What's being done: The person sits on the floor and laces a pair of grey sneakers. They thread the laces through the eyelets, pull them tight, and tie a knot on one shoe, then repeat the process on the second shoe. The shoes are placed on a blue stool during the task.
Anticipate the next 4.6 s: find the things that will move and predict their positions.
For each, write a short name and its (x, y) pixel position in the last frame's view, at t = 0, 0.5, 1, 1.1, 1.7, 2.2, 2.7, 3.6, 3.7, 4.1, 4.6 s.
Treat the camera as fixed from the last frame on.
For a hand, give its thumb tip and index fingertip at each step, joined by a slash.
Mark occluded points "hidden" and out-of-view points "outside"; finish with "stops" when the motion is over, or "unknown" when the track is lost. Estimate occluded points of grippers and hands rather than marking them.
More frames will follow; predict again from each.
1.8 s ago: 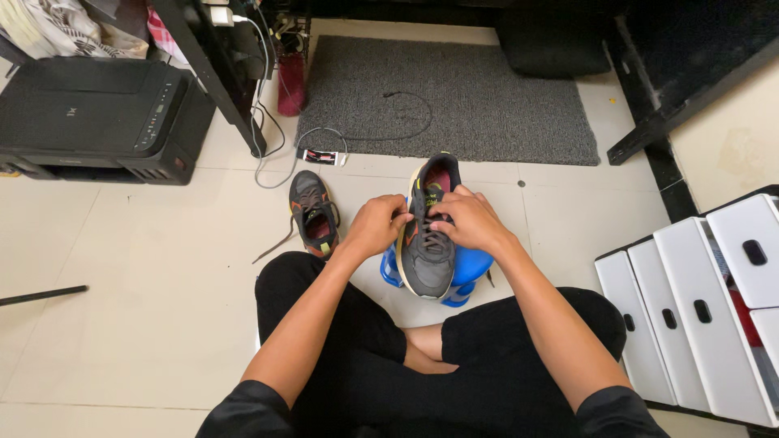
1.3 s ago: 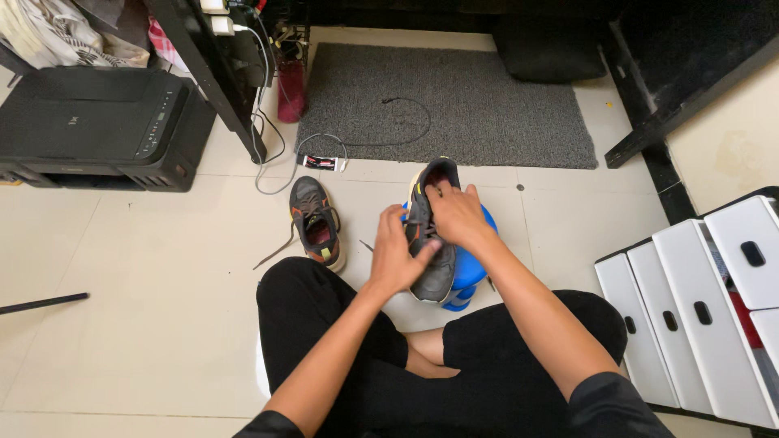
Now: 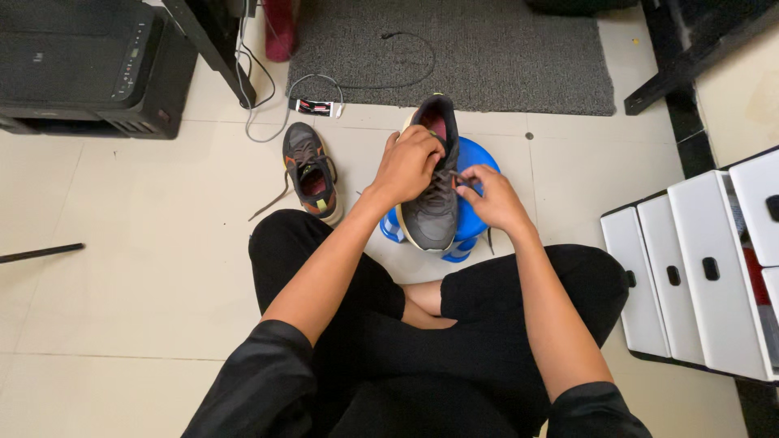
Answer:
grey sneaker: (432, 180) (434, 184) (434, 182) (434, 181) (434, 178) (434, 178) (426, 183) (422, 165) stops
grey-brown shoelace: (448, 185) (514, 187) (508, 201) (498, 200) (443, 189) (440, 184) (425, 192) (424, 187) (415, 181) (429, 184) (449, 207)
left hand: (435, 159)/(438, 158) (441, 177)/(443, 171) (432, 171)/(435, 150) (424, 165)/(428, 141) (395, 197)/(384, 173) (401, 200)/(394, 181) (416, 167)/(419, 148) (415, 193)/(413, 182) (417, 198)/(420, 191) (415, 212)/(440, 195) (423, 220)/(424, 229)
right hand: (459, 189)/(463, 176) (646, 225)/(630, 220) (722, 265)/(709, 264) (670, 247)/(661, 247) (481, 221)/(481, 218) (483, 223)/(481, 220) (449, 167)/(449, 161) (450, 185)/(450, 159) (428, 199)/(419, 175) (422, 213)/(419, 193) (544, 212)/(525, 205)

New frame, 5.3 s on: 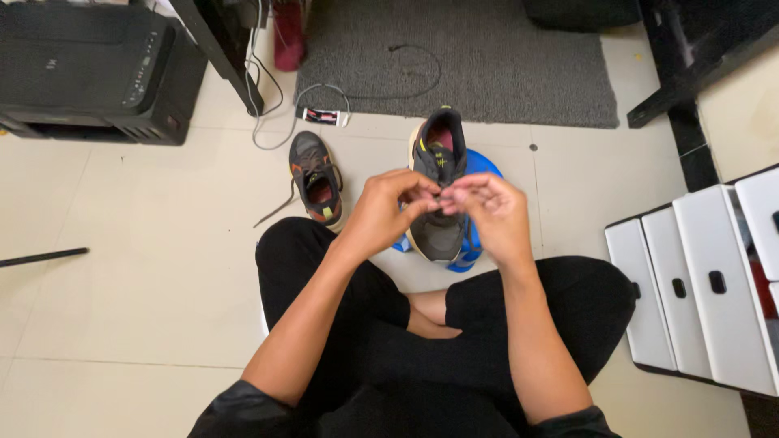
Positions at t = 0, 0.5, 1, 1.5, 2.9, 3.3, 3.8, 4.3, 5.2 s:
grey sneaker: (438, 180) (446, 197) (449, 195) (444, 196) (439, 200) (438, 199) (445, 203) (445, 202) (439, 206)
grey-brown shoelace: (441, 197) (446, 205) (447, 202) (449, 199) (447, 199) (461, 187) (459, 198) (472, 194) (499, 219)
left hand: (432, 206)/(433, 194) (441, 173)/(443, 173) (444, 177)/(447, 176) (450, 184)/(452, 182) (415, 211)/(436, 186) (431, 209)/(434, 185) (446, 178)/(446, 166) (440, 180)/(448, 174) (439, 194)/(435, 159)
right hand: (460, 192)/(457, 185) (473, 179)/(464, 167) (470, 189)/(464, 166) (463, 187)/(466, 181) (467, 186)/(472, 181) (513, 173)/(518, 173) (493, 190)/(498, 187) (526, 215)/(522, 210) (624, 291)/(612, 260)

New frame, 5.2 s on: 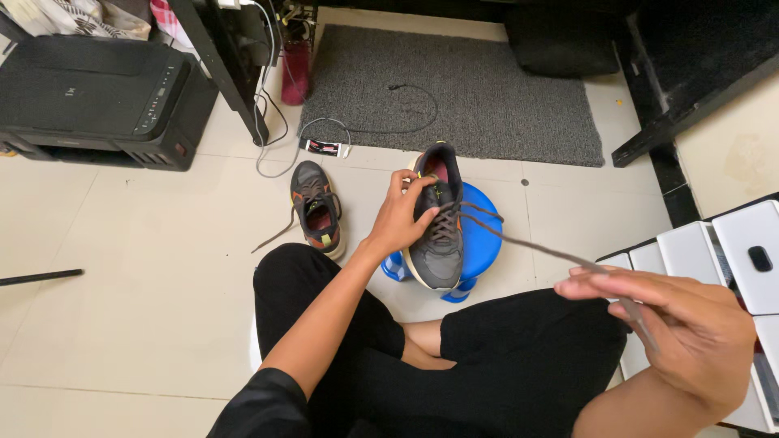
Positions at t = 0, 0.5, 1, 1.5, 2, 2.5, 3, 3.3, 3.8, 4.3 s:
grey-brown shoelace: (493, 231) (440, 215) (439, 221) (443, 223) (444, 224) (438, 222) (389, 197) (435, 221) stops
left hand: (436, 212)/(432, 180) (423, 209)/(417, 189) (422, 207)/(417, 196) (424, 208)/(416, 200) (425, 205)/(420, 203) (411, 197)/(408, 199) (239, 164)/(242, 166) (383, 180)/(381, 169) (431, 206)/(429, 199) (404, 210)/(394, 198)
right hand: (609, 297)/(597, 268) (448, 180)/(448, 168) (441, 203)/(440, 197) (441, 200)/(438, 193) (439, 205)/(436, 185) (442, 201)/(439, 191) (445, 204)/(441, 199) (448, 211)/(441, 200) (458, 221)/(446, 208) (457, 219)/(455, 210)

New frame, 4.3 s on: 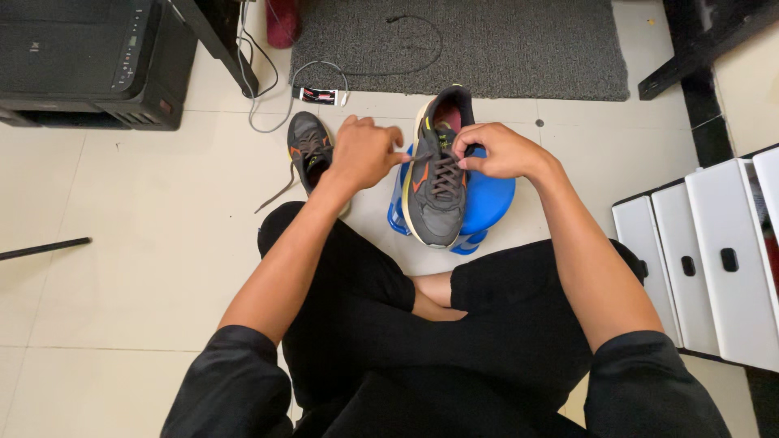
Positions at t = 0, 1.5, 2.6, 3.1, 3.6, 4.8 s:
left hand: (406, 161)/(395, 148) (436, 184)/(447, 135) (357, 176)/(369, 174) (322, 98)/(344, 101) (456, 117)/(453, 120) (460, 138)/(460, 138)
right hand: (464, 169)/(463, 159) (473, 164)/(481, 149) (497, 164)/(497, 153) (492, 168)/(492, 159) (487, 147)/(482, 125) (470, 153)/(474, 143)

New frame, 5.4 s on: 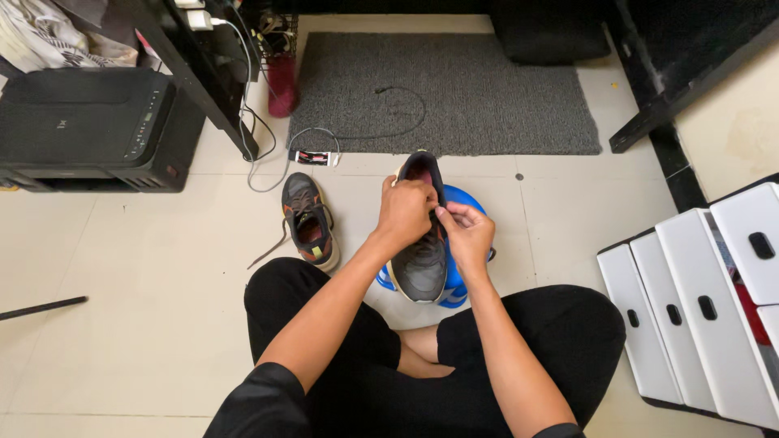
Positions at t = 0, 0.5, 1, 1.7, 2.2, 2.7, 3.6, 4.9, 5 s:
grey-brown shoelace: (428, 240) (429, 230) (450, 214) (428, 227) (438, 219) (436, 222) (413, 249) (421, 242) (421, 238)
left hand: (429, 206)/(429, 206) (439, 203)/(436, 203) (440, 210)/(428, 211) (426, 201)/(432, 200) (421, 226)/(425, 207) (412, 231)/(417, 206) (418, 205)/(392, 203) (405, 208)/(401, 210) (405, 209)/(402, 211)
right hand: (440, 210)/(445, 205) (453, 204)/(449, 202) (511, 211)/(517, 208) (451, 205)/(453, 199) (469, 199)/(474, 199) (467, 224)/(467, 219) (447, 265)/(431, 254) (418, 208)/(410, 204) (414, 206)/(410, 197)

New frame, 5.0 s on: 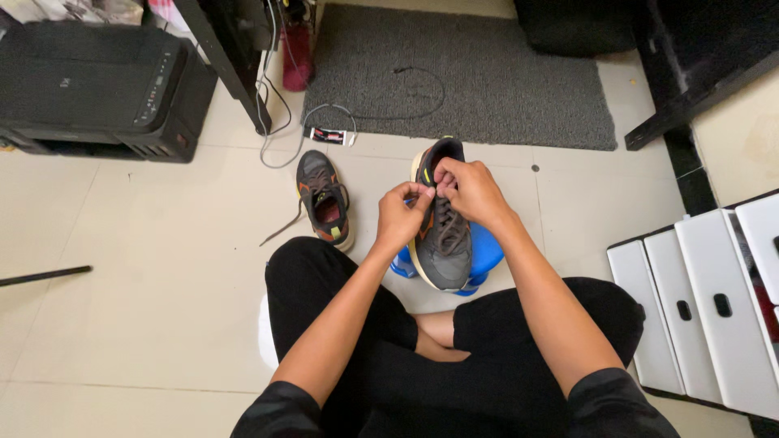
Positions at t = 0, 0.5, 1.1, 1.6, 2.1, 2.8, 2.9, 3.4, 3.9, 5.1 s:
grey-brown shoelace: (447, 223) (449, 224) (451, 217) (445, 208) (448, 212) (426, 195) (426, 195) (428, 196) (451, 212) (454, 209)
left hand: (432, 192)/(428, 194) (419, 190)/(416, 191) (441, 195)/(438, 187) (442, 186)/(442, 190) (447, 193)/(442, 191) (331, 194)/(323, 193) (328, 194)/(321, 193) (318, 185)/(313, 178) (436, 194)/(427, 195) (461, 242)/(427, 178)
right hand: (442, 190)/(439, 180) (446, 190)/(442, 181) (446, 172)/(442, 160) (459, 196)/(456, 180) (448, 200)/(445, 194) (462, 191)/(464, 189) (461, 188)/(462, 187) (458, 198)/(457, 195) (466, 215)/(455, 187) (453, 177)/(457, 176)

